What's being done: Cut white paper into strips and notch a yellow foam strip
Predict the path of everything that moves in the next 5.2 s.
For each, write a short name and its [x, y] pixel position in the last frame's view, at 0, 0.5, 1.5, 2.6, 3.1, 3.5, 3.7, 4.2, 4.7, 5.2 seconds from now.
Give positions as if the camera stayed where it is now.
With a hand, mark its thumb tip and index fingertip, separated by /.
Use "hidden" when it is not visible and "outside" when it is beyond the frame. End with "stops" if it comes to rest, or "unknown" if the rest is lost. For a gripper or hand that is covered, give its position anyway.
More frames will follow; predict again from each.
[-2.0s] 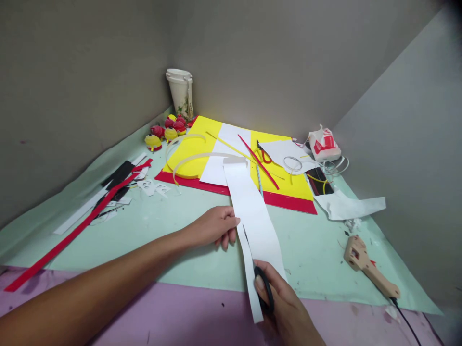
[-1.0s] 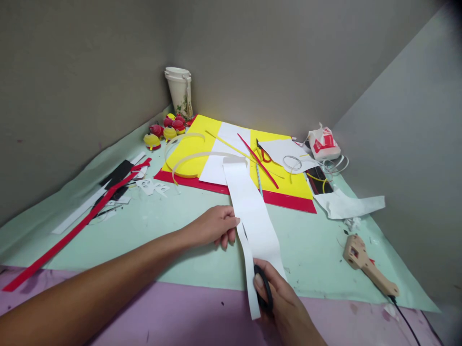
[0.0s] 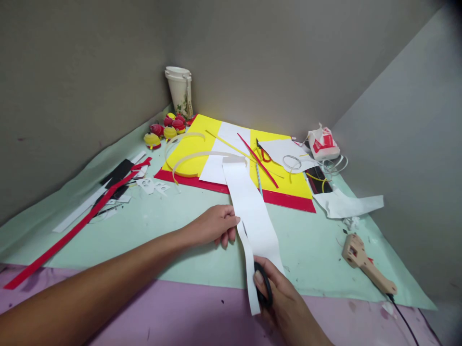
right hand: [252, 267]/[243, 260] [252, 267]/[243, 262] [266, 262]/[248, 263] [256, 267]/[245, 263] stops

